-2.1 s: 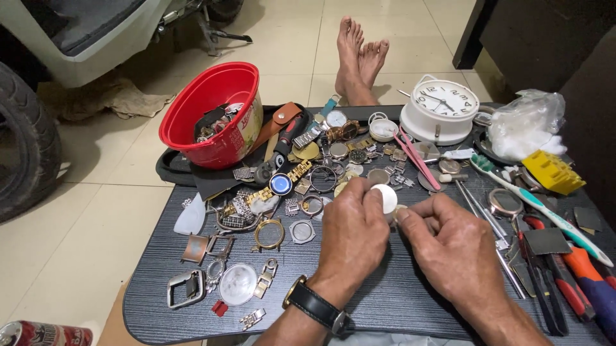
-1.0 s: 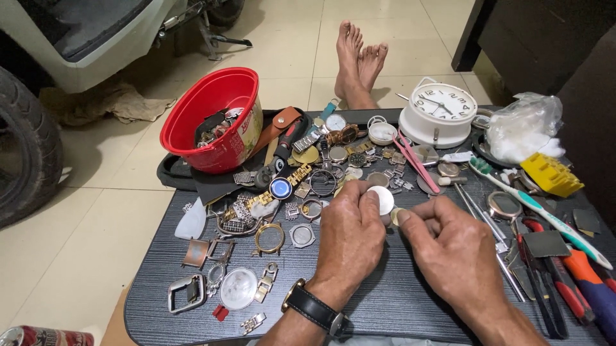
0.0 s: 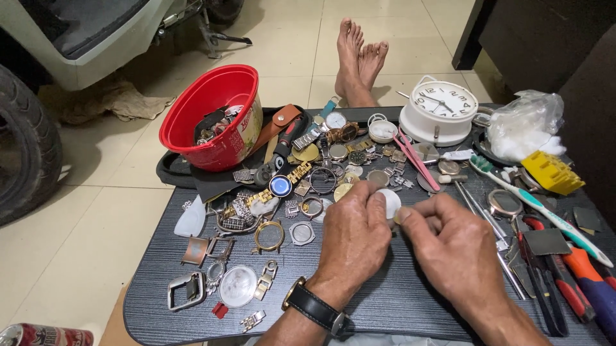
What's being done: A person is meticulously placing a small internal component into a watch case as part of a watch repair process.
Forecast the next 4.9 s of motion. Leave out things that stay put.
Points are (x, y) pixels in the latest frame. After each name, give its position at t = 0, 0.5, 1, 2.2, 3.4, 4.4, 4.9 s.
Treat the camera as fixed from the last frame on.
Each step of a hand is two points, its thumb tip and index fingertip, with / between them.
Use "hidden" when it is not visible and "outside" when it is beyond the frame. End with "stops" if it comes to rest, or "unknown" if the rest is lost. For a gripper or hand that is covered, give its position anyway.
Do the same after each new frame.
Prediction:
round silver watch case back: (389, 203) (390, 203) (383, 196) (378, 196) (386, 200) stops
left hand: (378, 200)/(383, 180) (379, 199)/(385, 184) (393, 203)/(389, 189) (375, 190)/(384, 199) (381, 198)/(387, 209) (381, 196)/(384, 200) (379, 195)/(386, 207)
right hand: (407, 218)/(412, 226) (404, 219)/(409, 224) (405, 217)/(410, 227) (418, 211)/(420, 214) (403, 216)/(405, 225) (399, 221)/(403, 230) (403, 213)/(406, 224)

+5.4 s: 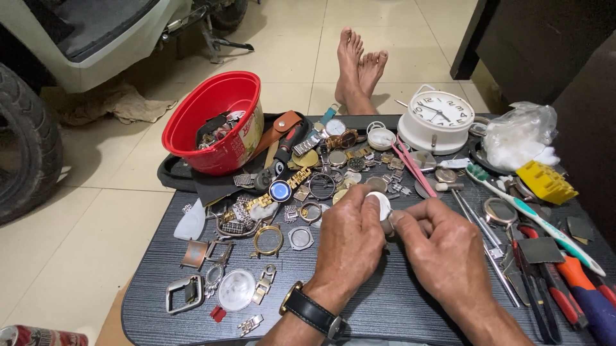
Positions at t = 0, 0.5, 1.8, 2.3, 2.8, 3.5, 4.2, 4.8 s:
left hand: (374, 202)/(381, 190) (371, 202)/(377, 197) (381, 203)/(387, 217) (382, 204)/(383, 220) (376, 207)/(384, 198) (376, 204)/(380, 213) (373, 201)/(380, 213) (379, 206)/(384, 216)

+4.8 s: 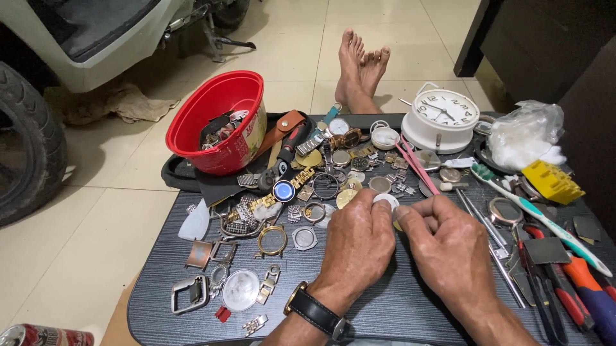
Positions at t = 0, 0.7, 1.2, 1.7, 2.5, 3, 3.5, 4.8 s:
left hand: (382, 206)/(388, 215) (384, 207)/(387, 219) (376, 203)/(384, 202) (377, 205)/(384, 199) (376, 204)/(383, 207) (385, 204)/(393, 208) (369, 197)/(380, 185) (374, 196)/(386, 188)
right hand: (405, 216)/(409, 227) (402, 214)/(407, 224) (404, 217)/(408, 226) (404, 216)/(406, 224) (403, 218)/(406, 228) (404, 211)/(407, 218) (406, 218)/(407, 222) (396, 226)/(398, 234)

